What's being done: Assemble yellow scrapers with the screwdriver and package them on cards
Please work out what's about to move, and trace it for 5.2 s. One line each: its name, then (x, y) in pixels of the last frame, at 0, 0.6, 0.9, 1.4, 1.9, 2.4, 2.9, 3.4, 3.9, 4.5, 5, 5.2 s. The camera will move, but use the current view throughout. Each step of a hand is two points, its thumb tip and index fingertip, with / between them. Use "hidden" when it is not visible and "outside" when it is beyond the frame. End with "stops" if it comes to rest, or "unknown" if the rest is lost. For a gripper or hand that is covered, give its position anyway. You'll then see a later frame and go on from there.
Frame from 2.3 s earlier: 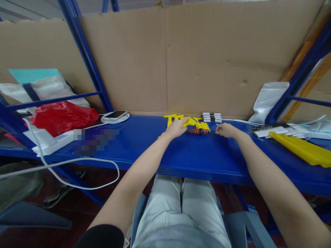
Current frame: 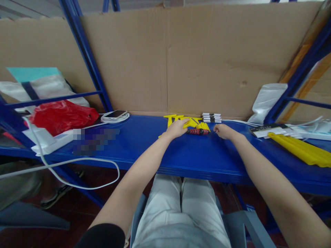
yellow scraper: (189, 123) (189, 123) (182, 124) (186, 132) (187, 132) (187, 132) (186, 132) (180, 131) stops
red and black screwdriver: (195, 131) (195, 131) (195, 131) (195, 131) (195, 131) (195, 131) (195, 131) (195, 131) (199, 125) (212, 112) stops
left hand: (185, 128)/(190, 119) (185, 128)/(190, 119) (188, 120)/(192, 119) (192, 127)/(192, 126) (195, 127)/(194, 126) (195, 127)/(194, 127) (196, 126)/(194, 124) (185, 122)/(184, 121) stops
right hand: (218, 132)/(213, 132) (217, 131)/(214, 133) (217, 132)/(214, 133) (201, 123)/(200, 122) (197, 122)/(199, 123) (197, 121)/(199, 123) (198, 118)/(202, 115) (202, 134)/(202, 132) (204, 126)/(207, 125) (227, 104)/(222, 105) (226, 104)/(224, 107) (228, 104)/(225, 107)

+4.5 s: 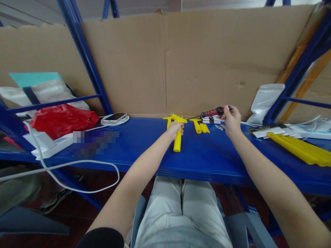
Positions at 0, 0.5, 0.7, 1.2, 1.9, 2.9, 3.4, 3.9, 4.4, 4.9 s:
right hand: (226, 105)/(221, 106) (225, 105)/(223, 108) (227, 105)/(224, 108) (226, 105)/(224, 108) (223, 106)/(223, 107) (225, 103)/(226, 109) stops

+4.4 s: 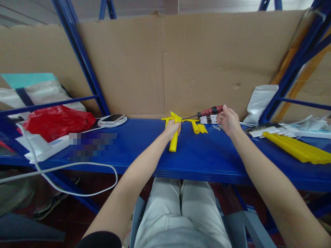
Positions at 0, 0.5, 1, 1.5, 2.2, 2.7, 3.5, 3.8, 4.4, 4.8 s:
right hand: (223, 103)/(223, 111) (221, 104)/(221, 110) (223, 103)/(220, 108) (222, 103)/(223, 110) (219, 105)/(221, 110) (220, 105)/(218, 110) (217, 106)/(222, 111) (213, 109)/(219, 111) (217, 108)/(221, 111) (217, 107)/(221, 112)

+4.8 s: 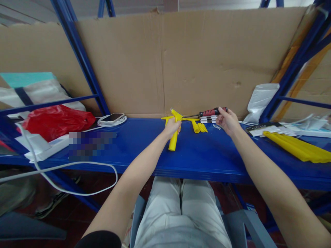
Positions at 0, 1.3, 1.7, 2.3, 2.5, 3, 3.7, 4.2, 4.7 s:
red and black screwdriver: (208, 113) (208, 113) (207, 113) (207, 113) (208, 113) (205, 120) (192, 131) stops
right hand: (217, 106)/(221, 110) (216, 106)/(221, 112) (217, 106)/(220, 111) (217, 106)/(221, 112) (220, 104)/(223, 112) (212, 108)/(217, 114) (197, 132)/(202, 131) (206, 128)/(207, 130) (218, 129)/(215, 126)

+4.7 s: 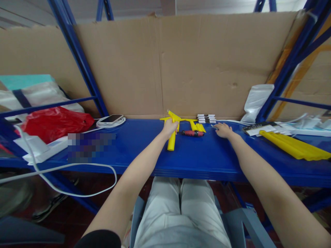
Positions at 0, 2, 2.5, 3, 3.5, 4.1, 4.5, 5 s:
yellow scraper: (172, 133) (173, 133) (175, 133) (185, 129) (188, 122) stops
left hand: (178, 124)/(178, 123) (178, 123)/(178, 123) (181, 124)/(182, 122) (187, 126)/(192, 118) (183, 126)/(189, 119) (185, 126)/(191, 119) (186, 125)/(191, 118) (184, 125)/(188, 117)
right hand: (216, 130)/(213, 126) (214, 129)/(211, 129) (212, 130)/(211, 132) (203, 113)/(203, 114) (195, 121)/(196, 122) (193, 122)/(195, 124) (193, 122)/(196, 119) (191, 121)/(196, 124)

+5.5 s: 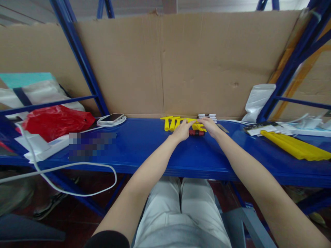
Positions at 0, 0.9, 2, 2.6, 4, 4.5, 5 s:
yellow scraper: (188, 125) (186, 128) (186, 127) (187, 132) stops
left hand: (187, 130)/(195, 121) (185, 130)/(190, 118) (187, 130)/(193, 119) (192, 131)/(194, 116) (195, 130)/(198, 116) stops
right hand: (196, 120)/(198, 122) (217, 125)/(218, 126) (217, 130)/(216, 130) (217, 129)/(214, 131) (197, 117)/(197, 117) stops

